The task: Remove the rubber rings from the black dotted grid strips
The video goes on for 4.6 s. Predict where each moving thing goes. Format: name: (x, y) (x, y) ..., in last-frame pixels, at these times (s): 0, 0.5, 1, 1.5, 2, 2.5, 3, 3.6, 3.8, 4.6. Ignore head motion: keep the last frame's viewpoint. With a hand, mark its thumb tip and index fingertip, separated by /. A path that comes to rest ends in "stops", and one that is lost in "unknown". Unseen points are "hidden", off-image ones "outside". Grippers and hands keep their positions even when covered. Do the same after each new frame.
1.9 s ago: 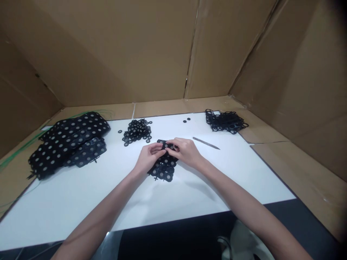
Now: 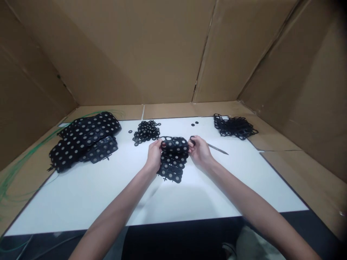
handful of black rubber rings: (192, 142) (194, 132) (194, 138) (194, 138) (195, 140) (195, 142) (196, 144) hidden hidden (191, 139)
left hand: (160, 138)/(163, 145) (172, 135)/(170, 139) (170, 136)/(169, 138) (172, 138)/(170, 140) (175, 140)/(172, 141) (176, 142)/(169, 138) (169, 136)/(166, 136) (176, 143)/(170, 136) (175, 144)/(169, 137) (173, 140)/(168, 138)
right hand: (192, 138)/(197, 142) (194, 137)/(195, 130) (196, 126)/(188, 133) (193, 131)/(187, 133) (179, 147)/(176, 145) (177, 149)/(175, 151) (193, 140)/(198, 143) (176, 150)/(173, 147) (177, 149)/(175, 147) (189, 144)/(186, 143)

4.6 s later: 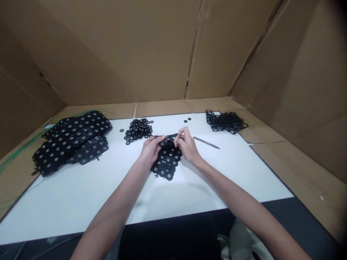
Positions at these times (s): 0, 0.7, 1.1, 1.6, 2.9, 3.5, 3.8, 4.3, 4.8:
handful of black rubber rings: (182, 135) hidden hidden hidden hidden hidden (193, 134) (182, 143) (179, 141)
left hand: (165, 137)/(160, 136) (169, 137)/(164, 133) (169, 141)/(160, 132) (169, 141)/(160, 133) (171, 139)/(167, 133) (167, 134)/(158, 127) (155, 129)/(148, 127) (161, 133)/(157, 127) (166, 135)/(160, 128)
right hand: (180, 140)/(177, 139) (171, 143)/(169, 140) (172, 145)/(168, 144) (172, 145)/(168, 145) (172, 142)/(171, 143) (174, 142)/(171, 144) (185, 132)/(189, 134) (177, 140)/(180, 133) (183, 128)/(171, 135)

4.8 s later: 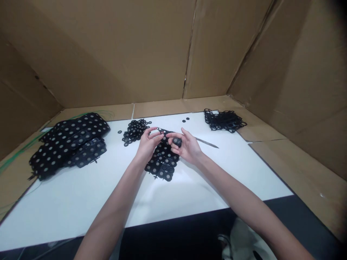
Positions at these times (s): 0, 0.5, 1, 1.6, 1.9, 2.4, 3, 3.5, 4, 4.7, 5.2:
black dotted rubber grid strip: (164, 155) (163, 156) (164, 157) (165, 158) (166, 157) (165, 154) (165, 157) (164, 157) (166, 154) (167, 153) (167, 145)
left hand: (164, 136)/(157, 128) (162, 136)/(158, 133) (165, 140)/(162, 136) (165, 140)/(164, 133) (161, 135)/(159, 128) (163, 135)/(158, 129) (168, 139)/(160, 131) (165, 136)/(155, 130) (157, 132)/(151, 128) (164, 133)/(157, 125) (161, 130)/(155, 125)
right hand: (181, 128)/(168, 136) (177, 130)/(167, 138) (169, 146)/(165, 141) (171, 145)/(170, 148) (171, 142)/(173, 145) (178, 142)/(173, 139) (170, 143)/(169, 141) (169, 145)/(168, 147) (180, 136)/(185, 139) (172, 137)/(170, 131) (166, 138)/(162, 130)

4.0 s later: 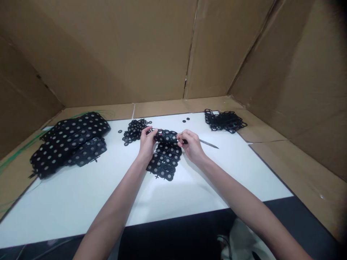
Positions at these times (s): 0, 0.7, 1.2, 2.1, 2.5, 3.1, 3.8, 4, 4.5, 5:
black dotted rubber grid strip: (166, 154) (168, 153) (168, 145) (166, 145) (165, 144) (165, 143) (163, 145) (163, 145) (163, 141) (167, 145)
left hand: (157, 131)/(152, 128) (164, 133)/(158, 125) (161, 130)/(156, 125) (166, 142)/(156, 136) (161, 137)/(152, 134) (158, 135)/(149, 132) (166, 143)/(153, 137) (166, 144)/(152, 137) (153, 137)/(144, 136) (163, 139)/(155, 133)
right hand: (180, 136)/(185, 139) (172, 137)/(170, 131) (166, 138)/(163, 130) (168, 147)/(167, 150) (170, 146)/(169, 149) (173, 145)/(177, 142) (168, 148)/(165, 146) (169, 148)/(166, 149) (174, 141)/(178, 143) (170, 144)/(166, 141)

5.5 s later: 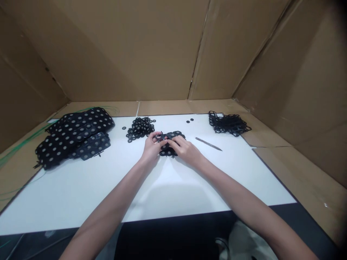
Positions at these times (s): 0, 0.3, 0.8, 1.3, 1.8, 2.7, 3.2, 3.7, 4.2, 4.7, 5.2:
black dotted rubber grid strip: (170, 143) (169, 143) (169, 142) (171, 140) (170, 142) (170, 139) (168, 141) (168, 140) (170, 153) (167, 141) (170, 145)
handful of black rubber rings: hidden hidden hidden (188, 138) hidden hidden hidden (180, 126) (134, 124) hidden hidden
left hand: (168, 140)/(161, 133) (168, 141)/(161, 132) (164, 137)/(157, 130) (164, 138)/(162, 131) (166, 143)/(168, 135) (165, 141)/(161, 136) (161, 136)/(157, 133) (159, 137)/(155, 131) (170, 145)/(171, 144) (163, 135)/(161, 129) (166, 135)/(163, 128)
right hand: (173, 146)/(167, 142) (172, 147)/(167, 143) (173, 146)/(170, 146) (180, 135)/(183, 134) (170, 148)/(166, 146) (170, 147)/(165, 144) (173, 145)/(170, 144) (172, 125)/(171, 120) (131, 123)/(131, 124) (162, 116)/(161, 116) (175, 140)/(179, 126)

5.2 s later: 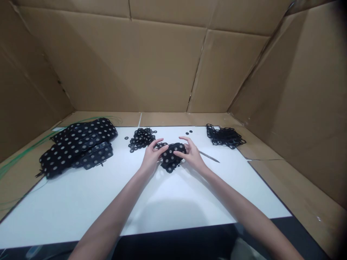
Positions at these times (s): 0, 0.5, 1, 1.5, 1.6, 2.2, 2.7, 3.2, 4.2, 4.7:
few black rubber rings: hidden hidden hidden (176, 154) (177, 151) hidden hidden hidden (194, 151) hidden
left hand: (168, 146)/(165, 139) (171, 151)/(170, 146) (170, 155)/(166, 147) (164, 151)/(159, 147) (164, 149)/(160, 147) (172, 151)/(172, 146) (173, 153)/(171, 148) (169, 156)/(169, 150) (160, 147)/(158, 142) (168, 151)/(164, 143)
right hand: (176, 151)/(179, 138) (175, 157)/(173, 153) (174, 160)/(170, 158) (181, 158)/(183, 161) (180, 155)/(185, 159) (180, 154)/(175, 154) (176, 159)/(172, 155) (175, 160)/(171, 158) (190, 150)/(194, 155) (180, 161)/(177, 158)

